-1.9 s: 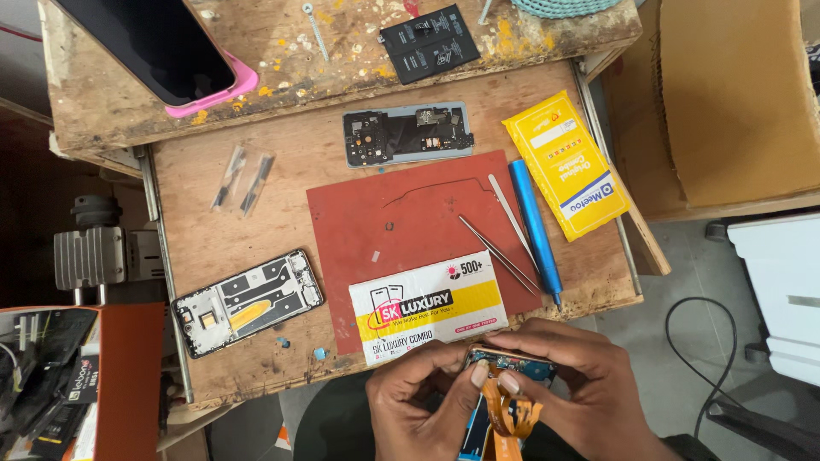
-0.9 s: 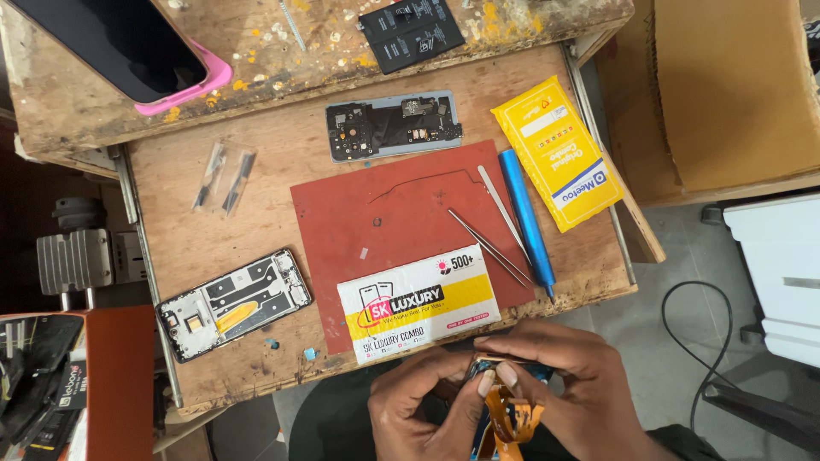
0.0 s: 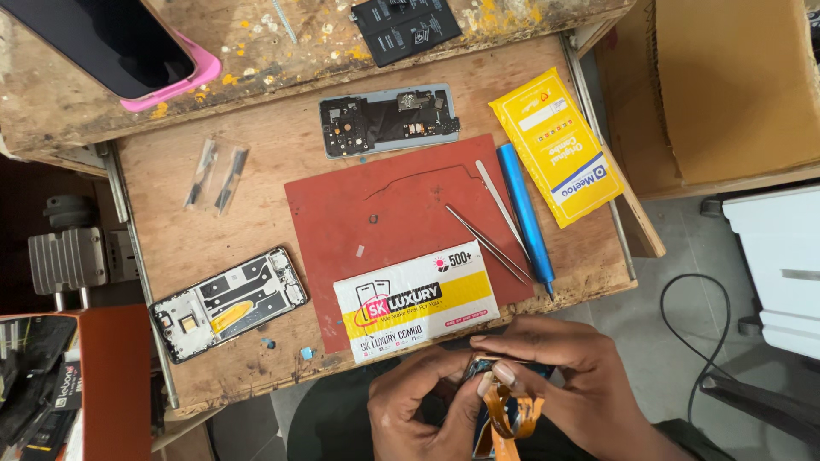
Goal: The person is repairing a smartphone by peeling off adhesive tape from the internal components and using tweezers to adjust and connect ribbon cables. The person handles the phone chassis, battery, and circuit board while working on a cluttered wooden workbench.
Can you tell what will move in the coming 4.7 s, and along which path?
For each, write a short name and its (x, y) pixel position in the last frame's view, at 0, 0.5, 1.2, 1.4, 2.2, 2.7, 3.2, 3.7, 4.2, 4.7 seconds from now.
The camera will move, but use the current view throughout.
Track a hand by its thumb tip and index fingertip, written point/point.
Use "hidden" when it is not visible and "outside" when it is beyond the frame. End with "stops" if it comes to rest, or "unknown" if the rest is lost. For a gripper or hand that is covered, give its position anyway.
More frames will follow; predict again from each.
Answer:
left hand: (482, 376)/(477, 359) (482, 375)/(479, 360) (484, 378)/(477, 363) (486, 379)/(478, 365) (490, 383)/(482, 366) (476, 377)/(476, 362) (475, 375)/(479, 360) (469, 367)/(476, 358) stops
right hand: (499, 374)/(481, 344) (496, 368)/(480, 345) (496, 382)/(480, 350) (506, 390)/(479, 356) (500, 385)/(480, 353) (508, 396)/(479, 351) (495, 386)/(476, 350) (492, 378)/(477, 344) (491, 384)/(477, 348) (494, 376)/(478, 345)

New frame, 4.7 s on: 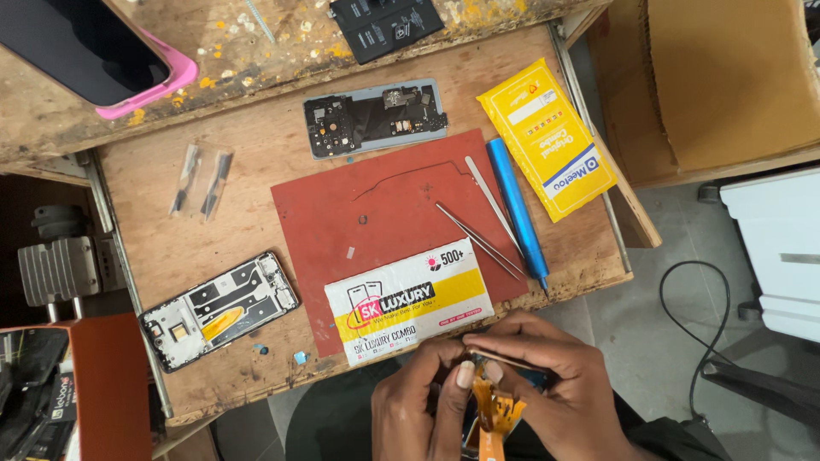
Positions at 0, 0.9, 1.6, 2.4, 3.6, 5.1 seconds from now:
open phone chassis with orange ribbon cables: (495, 407) (489, 396) (488, 397) (413, 305) (393, 311) (407, 307)
metal tweezers: (480, 241) (480, 241) (480, 241) (480, 241) (480, 241) (459, 263)
left hand: (460, 361)/(463, 353) (469, 382)/(476, 358) (468, 388)/(472, 359) (406, 293)/(416, 257) (341, 406)/(336, 369) (397, 384)/(386, 330)
right hand: (488, 372)/(471, 342) (494, 356)/(482, 331) (496, 357)/(486, 343) (471, 276)/(468, 249) (478, 314)/(459, 294) (438, 277)/(438, 261)

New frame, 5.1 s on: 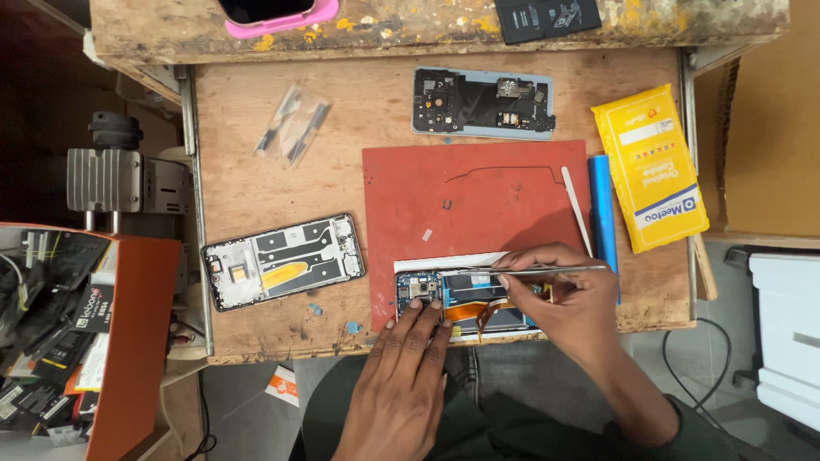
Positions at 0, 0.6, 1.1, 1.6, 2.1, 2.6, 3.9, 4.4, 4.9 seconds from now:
metal tweezers: (533, 270) (542, 312) (533, 279) (510, 256) (508, 253) (506, 248) (488, 229) (481, 221) (485, 227)
left hand: (442, 378)/(443, 322) (449, 363)/(439, 320) (351, 328)/(335, 335) (446, 385)/(447, 339) (443, 383)/(441, 331) (443, 384)/(443, 333) (447, 351)/(441, 294) (453, 347)/(437, 272) (455, 349)/(437, 271)
right hand: (506, 280)/(511, 264) (514, 328)/(521, 310) (514, 296)/(512, 276) (493, 273)/(490, 259) (490, 270)/(489, 259) (497, 261)/(493, 258) (477, 253)/(470, 239) (475, 246)/(469, 234) (473, 254)/(470, 240)

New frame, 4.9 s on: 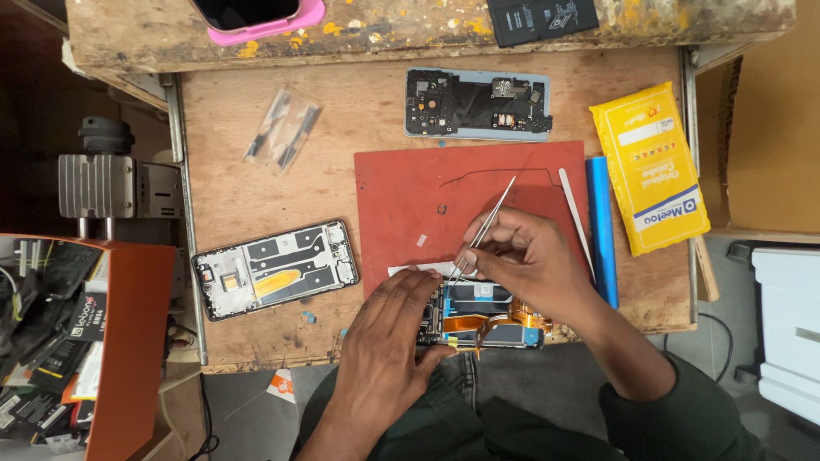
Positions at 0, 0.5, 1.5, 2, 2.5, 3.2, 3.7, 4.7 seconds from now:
open phone chassis with orange ribbon cables: (471, 314) (471, 314) (471, 315) (470, 317) (468, 318) (472, 308) (477, 304) (476, 297)
metal tweezers: (482, 230) (485, 231) (496, 239) (485, 246) (481, 243) (464, 274) (463, 271) (554, 251)
left hand: (452, 354)/(433, 276) (453, 354)/(435, 281) (453, 356)/(437, 286) (456, 350)/(436, 295) (452, 353)/(441, 302) (458, 349)/(451, 292) (464, 343)/(454, 292) (462, 335)/(450, 276)
right hand: (470, 257)/(467, 243) (472, 256)/(467, 243) (481, 263)/(478, 248) (474, 262)/(471, 253) (471, 261)/(472, 255) (456, 281)/(475, 282) (462, 284)/(480, 283) (554, 286)/(558, 283)

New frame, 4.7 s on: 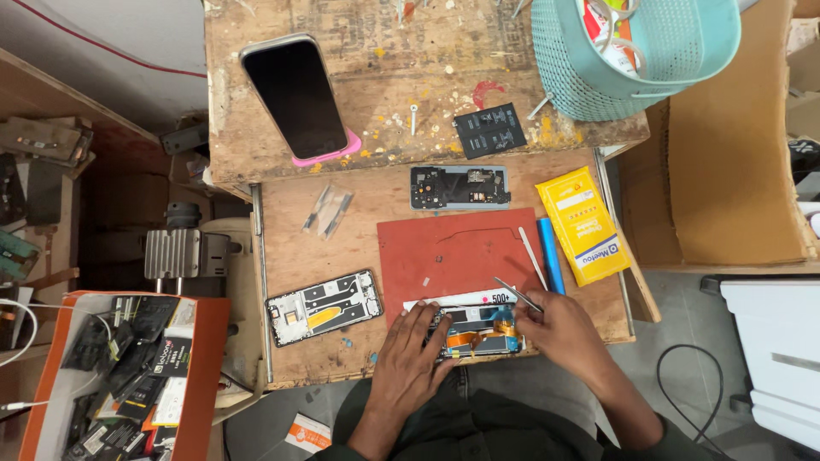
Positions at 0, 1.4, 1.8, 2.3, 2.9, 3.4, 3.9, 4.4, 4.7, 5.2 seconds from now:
metal tweezers: (519, 296) (588, 367) (532, 387) (523, 349) (506, 349) (513, 363) (533, 356) (532, 358) (534, 361) (531, 351)
left hand: (457, 361)/(445, 317) (452, 361)/(432, 308) (453, 359)/(436, 313) (450, 361)/(436, 313) (451, 361)/(438, 314) (459, 366)/(462, 352) (457, 369)/(463, 361) (459, 371)/(462, 365) (470, 382)/(453, 378) (461, 353)/(444, 307)
right hand: (521, 321)/(524, 319) (581, 363)/(577, 381) (514, 385)/(516, 372) (511, 347)/(504, 344) (508, 343)/(496, 344) (513, 360)/(503, 360) (534, 356)/(526, 351) (528, 358)/(520, 352) (525, 365)/(520, 354) (520, 354)/(517, 343)

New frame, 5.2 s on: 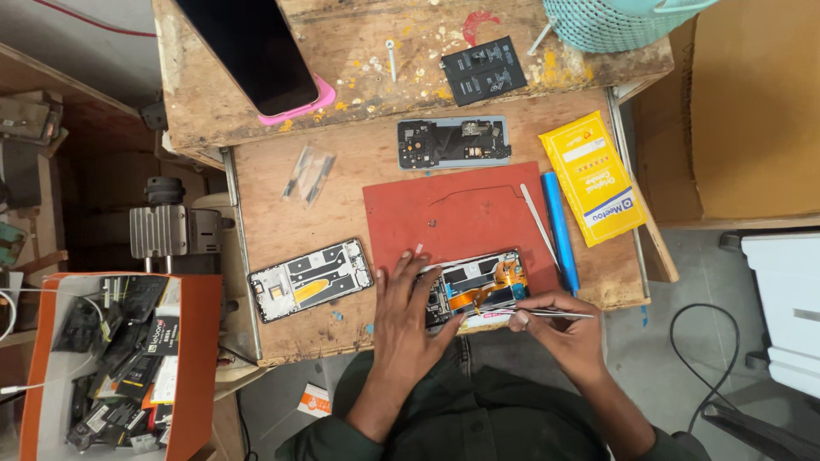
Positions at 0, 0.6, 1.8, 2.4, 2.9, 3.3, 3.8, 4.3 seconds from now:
metal tweezers: (536, 312) (542, 315) (483, 342) (489, 351) (484, 346) (486, 343) (502, 358) (462, 276)
left hand: (458, 318)/(437, 270) (458, 320)/(435, 270) (447, 319)/(432, 265) (448, 322)/(440, 287) (449, 321)/(443, 292) stops
right hand: (523, 316)/(520, 305) (529, 318)/(527, 307) (479, 339)/(477, 324) (480, 344)/(481, 333) (478, 341)/(478, 331) (480, 341)/(479, 326) (491, 347)/(492, 335) (464, 288)/(474, 283)

